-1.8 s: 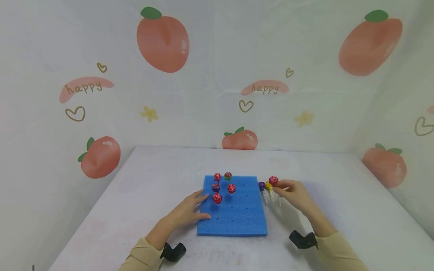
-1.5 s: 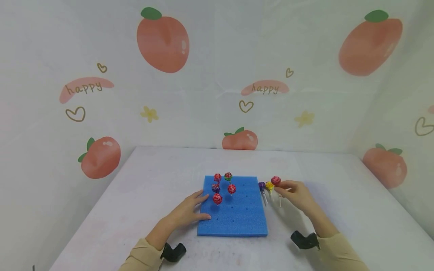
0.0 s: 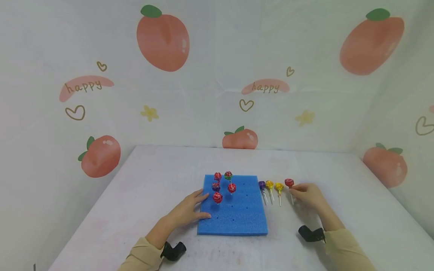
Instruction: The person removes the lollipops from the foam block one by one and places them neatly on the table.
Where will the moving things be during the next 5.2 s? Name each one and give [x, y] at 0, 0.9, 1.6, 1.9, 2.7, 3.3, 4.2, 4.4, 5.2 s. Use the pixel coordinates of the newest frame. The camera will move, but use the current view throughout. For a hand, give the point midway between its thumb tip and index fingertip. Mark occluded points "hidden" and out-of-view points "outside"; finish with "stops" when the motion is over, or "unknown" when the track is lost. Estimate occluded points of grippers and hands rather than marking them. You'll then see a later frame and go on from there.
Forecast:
right hand: [290, 193] [291, 195] [289, 195] [288, 195] [288, 192] [265, 188] [232, 194] [230, 195] [229, 192]

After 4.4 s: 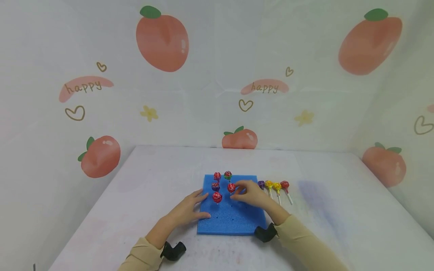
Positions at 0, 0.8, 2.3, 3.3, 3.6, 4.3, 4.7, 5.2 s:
red lollipop: [231, 187] [231, 186] [247, 180] [261, 178] [264, 178] [270, 179] [276, 179] [283, 178]
right hand: [230, 194] [228, 192] [244, 185] [258, 186] [262, 186] [268, 187] [275, 186] [283, 186]

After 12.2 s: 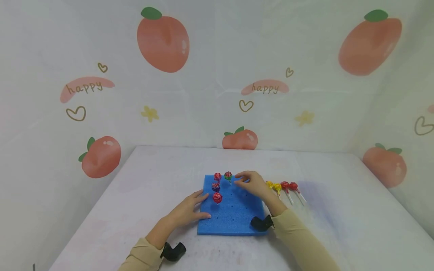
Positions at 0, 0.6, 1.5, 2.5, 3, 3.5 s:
green and red lollipop: [228, 175] [228, 176] [232, 172] [244, 174] [247, 175] [253, 174]
right hand: [234, 181] [227, 183] [230, 178] [242, 181] [245, 182] [251, 182]

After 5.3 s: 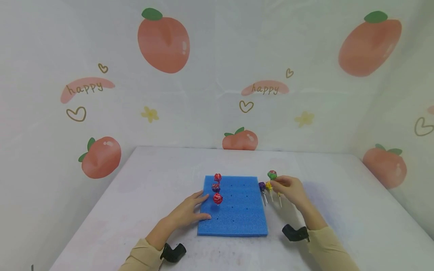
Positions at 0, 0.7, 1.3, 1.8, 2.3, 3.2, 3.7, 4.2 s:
green and red lollipop: [272, 175] [283, 173] [292, 172] [299, 173] [304, 175] [304, 183] [304, 185] [303, 186]
right hand: [271, 183] [280, 181] [291, 180] [299, 181] [305, 183] [307, 191] stops

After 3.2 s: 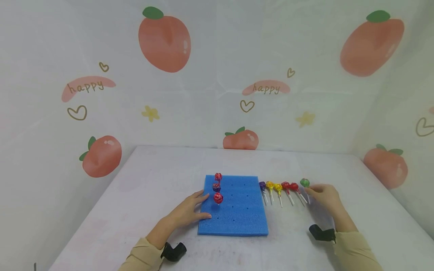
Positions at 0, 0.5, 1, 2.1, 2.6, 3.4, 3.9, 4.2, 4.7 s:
right hand: [308, 191] [307, 194] [306, 194] [306, 196] [307, 195] [282, 187] [251, 193] [236, 198] [219, 205]

